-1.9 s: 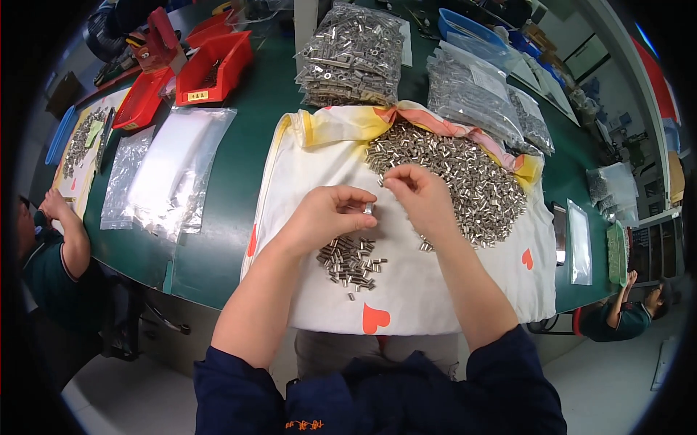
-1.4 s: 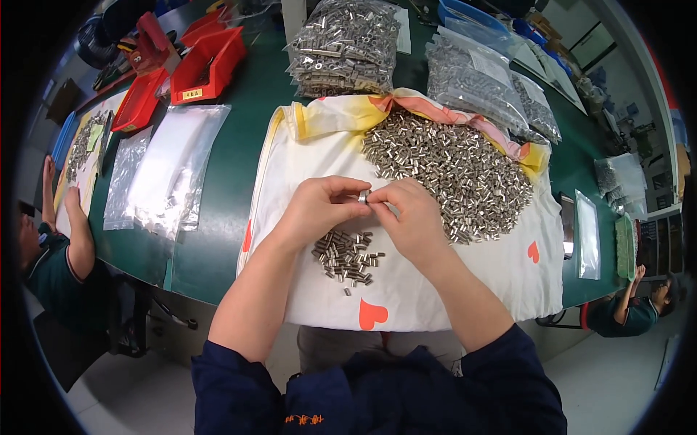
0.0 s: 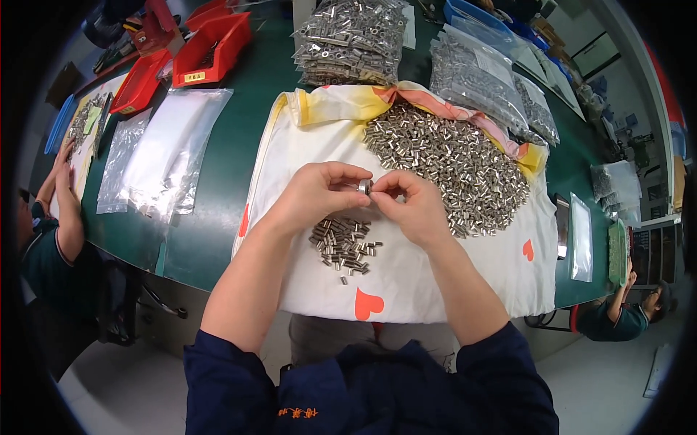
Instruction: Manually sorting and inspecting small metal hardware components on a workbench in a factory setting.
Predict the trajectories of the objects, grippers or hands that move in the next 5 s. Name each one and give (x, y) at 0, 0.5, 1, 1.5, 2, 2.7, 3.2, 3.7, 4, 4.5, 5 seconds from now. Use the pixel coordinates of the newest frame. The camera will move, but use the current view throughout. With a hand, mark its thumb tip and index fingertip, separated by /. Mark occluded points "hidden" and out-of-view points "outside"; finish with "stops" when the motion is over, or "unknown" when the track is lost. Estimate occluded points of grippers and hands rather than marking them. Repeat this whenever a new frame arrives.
silver ring gauge: (364, 187) (363, 194) (365, 201) (365, 194) (362, 184) (363, 202) (362, 186) (363, 184) (360, 186) (363, 197) (362, 196)
small metal sleeve: hidden hidden (382, 164) (376, 174) (368, 187) hidden hidden hidden hidden hidden hidden
small metal sleeve: hidden hidden hidden hidden hidden (395, 169) (382, 177) (368, 186) (367, 189) hidden hidden
left hand: (364, 199)/(366, 178) (364, 207)/(366, 187) (364, 216)/(368, 196) (367, 210)/(370, 190) (362, 196)/(365, 176) (361, 214)/(365, 195) (362, 200)/(365, 181) (362, 197)/(364, 178) (361, 198)/(363, 179) (364, 210)/(367, 191) (363, 210)/(366, 190)
right hand: (375, 196)/(375, 192) (375, 203)/(377, 196) (391, 167)/(392, 166) (390, 169)/(388, 167) (376, 194)/(374, 187) (389, 177)/(391, 171) (382, 175)/(381, 169) (375, 193)/(375, 188) (376, 197)/(377, 192) (399, 178)/(401, 172) (394, 179)/(393, 175)

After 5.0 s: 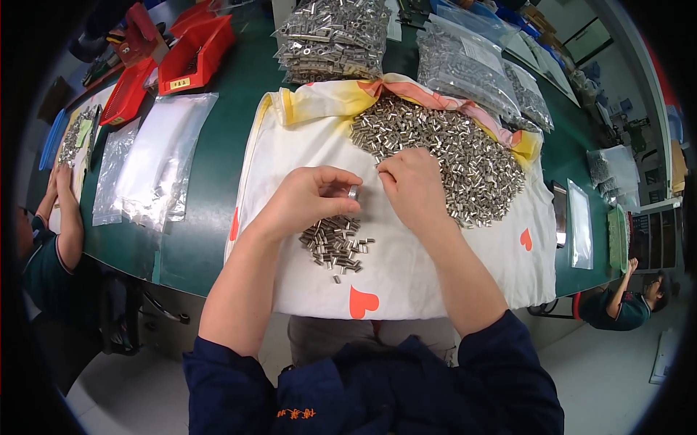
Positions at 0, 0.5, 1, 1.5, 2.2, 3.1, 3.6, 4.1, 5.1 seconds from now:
small metal sleeve: (377, 166) (361, 186) hidden hidden hidden hidden hidden hidden hidden
small metal sleeve: hidden hidden (386, 162) (376, 172) (362, 188) (359, 189) hidden hidden hidden
right hand: (385, 173)/(384, 169) (366, 193)/(368, 190) (385, 174)/(387, 168) (378, 183)/(378, 179) (369, 194)/(370, 189) (370, 192)/(369, 186) (369, 196)/(369, 190) (403, 186)/(403, 183) (369, 195)/(371, 188)

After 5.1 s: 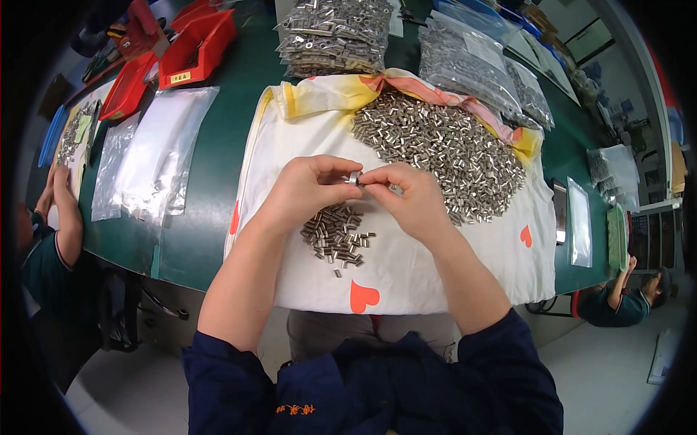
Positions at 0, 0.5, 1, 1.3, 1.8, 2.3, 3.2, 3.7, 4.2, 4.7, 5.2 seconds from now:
silver ring gauge: (355, 178) (351, 185) (354, 182) (354, 179) (349, 177) (339, 186) (276, 178) (270, 242) (363, 183) (353, 184) (353, 181)
small pile of metal sleeves: (335, 234) (335, 234) (335, 234) (335, 234) (335, 234) (335, 234) (315, 238) (332, 241) stops
small metal sleeve: hidden hidden hidden hidden hidden hidden hidden hidden (416, 163) (364, 181) (359, 184)
left hand: (353, 194)/(355, 172) (349, 199)/(354, 177) (355, 193)/(357, 173) (354, 191)/(356, 170) (350, 191)/(353, 170) (337, 198)/(342, 175) (272, 188)/(270, 162) (272, 253)/(267, 222) (361, 198)/(366, 179) (354, 196)/(359, 177) (356, 192)/(359, 173)
right hand: (368, 189)/(370, 182) (394, 182)/(394, 181) (375, 185)/(371, 181) (367, 184)/(368, 177) (366, 188)/(370, 183) (369, 175)/(364, 169) (304, 243)/(299, 215) (413, 212)/(407, 208) (417, 174)/(415, 167) (370, 185)/(366, 176) (366, 188)/(367, 182)

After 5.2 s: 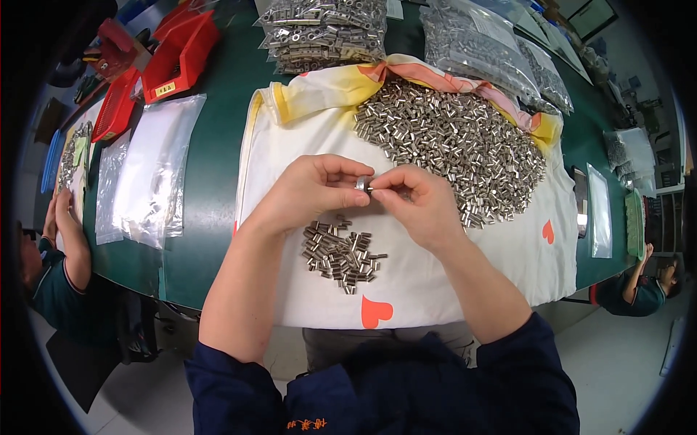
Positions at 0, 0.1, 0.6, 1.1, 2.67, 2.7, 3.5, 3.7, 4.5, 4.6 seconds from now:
silver ring gauge: (363, 185) (364, 184) (363, 200) (365, 197) (367, 200) (366, 200) (370, 185) (366, 194) (370, 183) (371, 184)
left hand: (366, 198)/(369, 175) (367, 198)/(370, 175) (360, 214)/(366, 191) (366, 214)/(371, 190) (369, 218)/(374, 194) (368, 217)/(373, 194) (370, 199)/(371, 176) (365, 208)/(368, 186) (372, 197)/(375, 174) (372, 198)/(375, 174)
right hand: (377, 193)/(378, 185) (377, 193)/(378, 187) (384, 197)/(384, 188) (411, 191)/(409, 189) (391, 177)/(392, 169) (391, 179)/(392, 172) (384, 194)/(385, 188) stops

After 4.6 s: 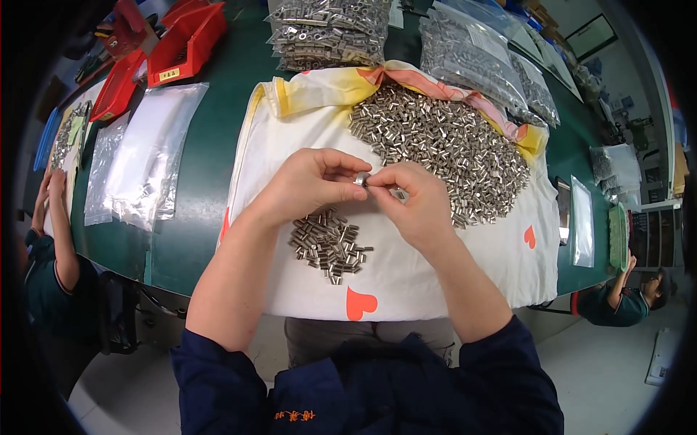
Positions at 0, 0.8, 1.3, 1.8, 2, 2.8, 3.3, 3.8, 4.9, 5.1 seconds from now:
silver ring gauge: (360, 181) (357, 191) (362, 179) (362, 179) (357, 188) (359, 177) (343, 184) (343, 187) (346, 198) (345, 188)
left hand: (361, 193)/(365, 172) (356, 207)/(363, 183) (362, 193)/(365, 169) (363, 195)/(365, 173) (359, 200)/(361, 180) (360, 191)/(362, 170) (345, 199)/(347, 177) (343, 201)/(350, 181) (345, 215)/(352, 193) (343, 203)/(349, 182)
right hand: (376, 189)/(376, 182) (396, 180)/(398, 178) (377, 190)/(377, 183) (376, 193)/(377, 184) (377, 189)/(375, 181) (374, 184)/(371, 179) (357, 194)/(359, 187) (358, 195)/(361, 187) (385, 192)/(386, 190) (366, 190)/(365, 184)

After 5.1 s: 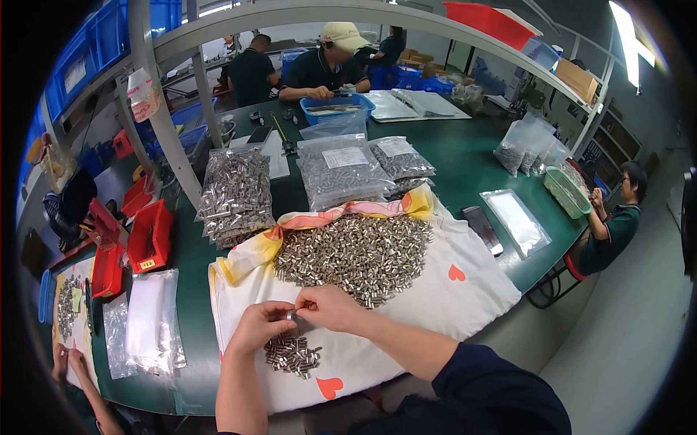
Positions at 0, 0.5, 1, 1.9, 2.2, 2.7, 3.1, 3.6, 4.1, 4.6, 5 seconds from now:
silver ring gauge: (292, 315) (287, 307) (287, 306) (294, 321) (292, 314) (305, 324) (294, 312) (289, 307) stops
left hand: (294, 325)/(294, 310) (290, 315)/(290, 299) (290, 315)/(290, 300) (297, 330)/(298, 317) (294, 323)/(293, 309) (307, 335)/(307, 320) (298, 323)/(297, 306) (292, 315)/(291, 298) stops
right hand: (302, 311)/(302, 308) (297, 310)/(295, 305) (297, 310)/(298, 306) (319, 298)/(316, 297) (319, 298)/(317, 297) (317, 297)/(315, 293) (306, 300)/(305, 295) (297, 310)/(297, 305) stops

